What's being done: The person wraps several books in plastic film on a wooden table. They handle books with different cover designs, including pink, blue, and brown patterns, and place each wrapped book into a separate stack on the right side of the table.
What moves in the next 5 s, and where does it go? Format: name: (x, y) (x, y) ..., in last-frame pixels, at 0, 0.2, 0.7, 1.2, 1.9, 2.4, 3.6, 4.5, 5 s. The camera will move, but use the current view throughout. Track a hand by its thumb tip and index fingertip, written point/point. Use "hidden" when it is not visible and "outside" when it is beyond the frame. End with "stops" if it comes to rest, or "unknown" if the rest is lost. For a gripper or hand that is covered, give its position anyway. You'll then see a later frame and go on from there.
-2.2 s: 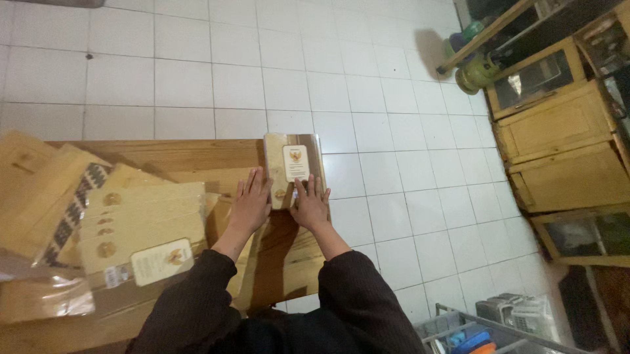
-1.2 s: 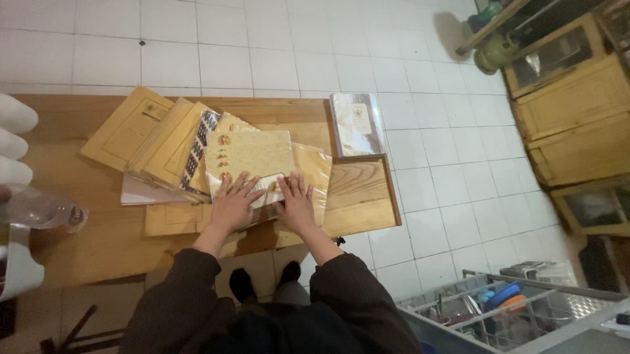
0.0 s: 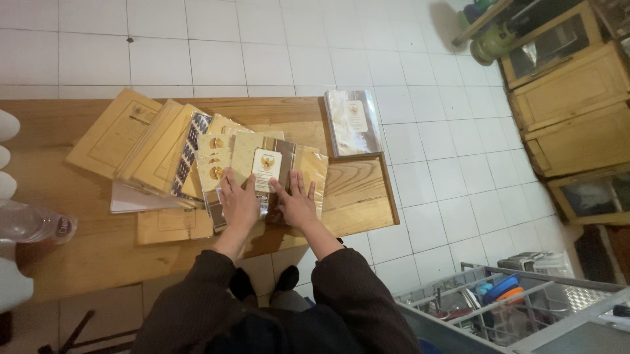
tan and brown book with gold emblem: (262, 173) (263, 175) (266, 173) (308, 147) (360, 124) (354, 123) stops
left hand: (256, 200)/(252, 174) (258, 198)/(245, 165) (252, 185)/(232, 158) (290, 153)/(279, 136) (343, 138)/(333, 113) (350, 159)/(357, 139) (346, 155)/(356, 138) (346, 154)/(358, 138) (347, 156)/(361, 137)
right hand: (281, 209)/(273, 179) (281, 208)/(274, 179) (284, 205)/(276, 177) (323, 183)/(317, 153) (371, 147)/(380, 117) (362, 146)/(362, 124) (362, 144)/(359, 122) (365, 152)/(367, 121) (364, 152)/(367, 122)

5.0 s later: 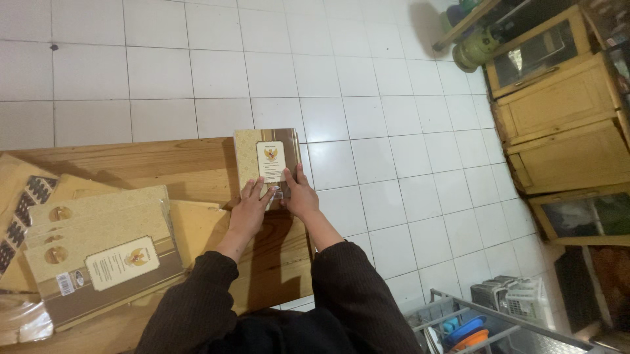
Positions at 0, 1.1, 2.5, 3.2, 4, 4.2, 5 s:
tan and brown book with gold emblem: (110, 266) (110, 266) (92, 266) (97, 267) (100, 267) (101, 268) (115, 267)
left hand: (256, 212)/(274, 189) (234, 208)/(234, 176) (81, 284)/(85, 247) (78, 279)/(73, 232) (80, 263)/(77, 237) (79, 268)/(71, 242) (95, 250)/(95, 237)
right hand: (282, 203)/(286, 167) (253, 197)/(254, 164) (130, 296)/(140, 245) (133, 296)/(143, 246) (144, 281)/(149, 241) (152, 278)/(154, 240) (144, 290)/(152, 245)

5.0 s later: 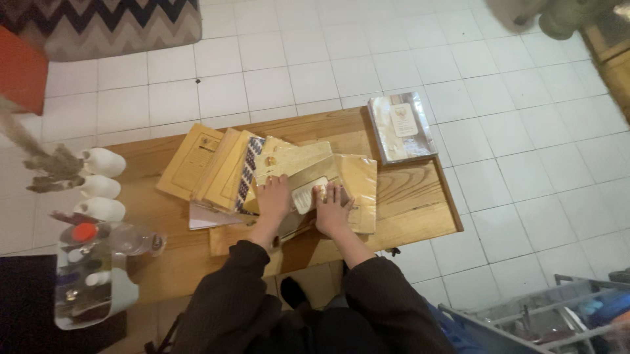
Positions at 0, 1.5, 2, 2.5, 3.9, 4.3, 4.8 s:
tan and brown book with gold emblem: (303, 195) (390, 132) (387, 133) (389, 133) (400, 127) stops
tan and brown book with gold emblem: hidden (312, 178) (312, 178) (312, 178) (312, 178) (302, 182) (293, 187)
left hand: (284, 187)/(283, 179) (383, 165)/(375, 142) (379, 169)/(376, 145) (383, 171)/(379, 145) (336, 166)/(328, 143) (287, 183)/(286, 167) (268, 199)/(269, 178)
right hand: (315, 219)/(318, 187) (406, 156)/(413, 133) (406, 157)/(411, 135) (407, 156)/(413, 135) (369, 158)/(373, 135) (322, 180)/(328, 155) (291, 202)/(305, 178)

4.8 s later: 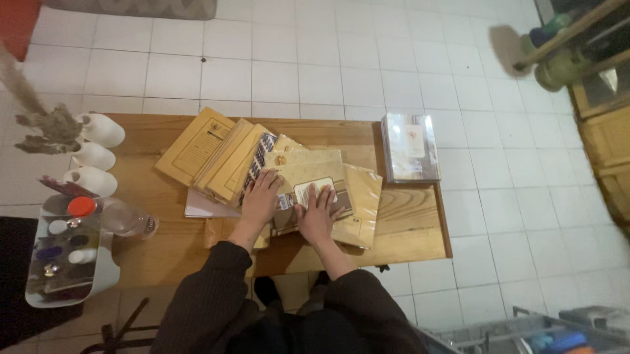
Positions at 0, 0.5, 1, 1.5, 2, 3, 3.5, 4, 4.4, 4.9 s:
tan and brown book with gold emblem: (307, 194) (301, 190) (297, 187) (300, 188) (304, 188) (379, 147) (412, 144) stops
left hand: (275, 201)/(279, 180) (279, 211)/(274, 191) (277, 215)/(273, 209) (284, 214)/(272, 187) (277, 204)/(273, 186) (344, 167)/(341, 150) (389, 165)/(383, 148) (391, 174)/(386, 152) (390, 172)/(386, 156) (385, 175)/(384, 156)
right hand: (297, 206)/(314, 185) (300, 208)/(306, 184) (307, 210)/(321, 188) (302, 213)/(321, 189) (303, 212)/(321, 189) (373, 197)/(392, 152) (417, 187)/(427, 146) (410, 188)/(411, 157) stops

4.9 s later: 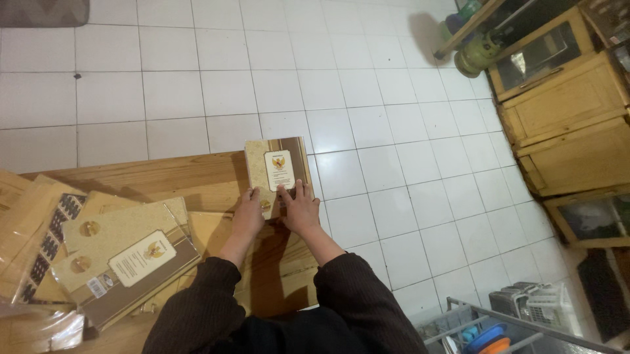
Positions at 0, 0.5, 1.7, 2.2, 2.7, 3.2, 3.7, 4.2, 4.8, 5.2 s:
tan and brown book with gold emblem: (131, 265) (131, 265) (131, 265) (131, 265) (129, 266) (106, 285) (103, 288) (102, 280) (172, 217) (262, 176)
left hand: (259, 210)/(256, 187) (259, 209)/(256, 189) (262, 210)/(256, 188) (234, 217)/(234, 194) (139, 256)/(140, 225) (109, 294)/(100, 262) (82, 295)/(100, 277) (68, 296)/(83, 281) (157, 241)/(161, 227) (242, 207)/(237, 184)
right hand: (284, 220)/(281, 185) (284, 219)/(279, 186) (287, 216)/(280, 186) (280, 222)/(284, 183) (185, 274)/(200, 223) (131, 314)/(146, 268) (137, 315)/(149, 268) (146, 297)/(170, 255) (198, 262)/(224, 221) (284, 216)/(293, 183)

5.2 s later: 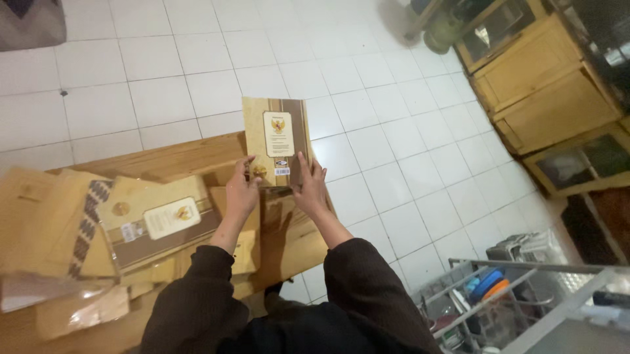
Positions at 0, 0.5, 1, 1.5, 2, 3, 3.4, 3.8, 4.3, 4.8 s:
left hand: (259, 178)/(252, 156) (268, 190)/(264, 168) (275, 193)/(265, 171) (271, 191)/(269, 168) (271, 186)/(272, 168) (273, 184)/(271, 169) (280, 194)/(273, 168) (277, 192)/(273, 169) (274, 187)/(272, 169) (274, 187)/(272, 169)
right hand: (296, 185)/(301, 152) (304, 186)/(309, 159) (307, 186)/(309, 161) stops

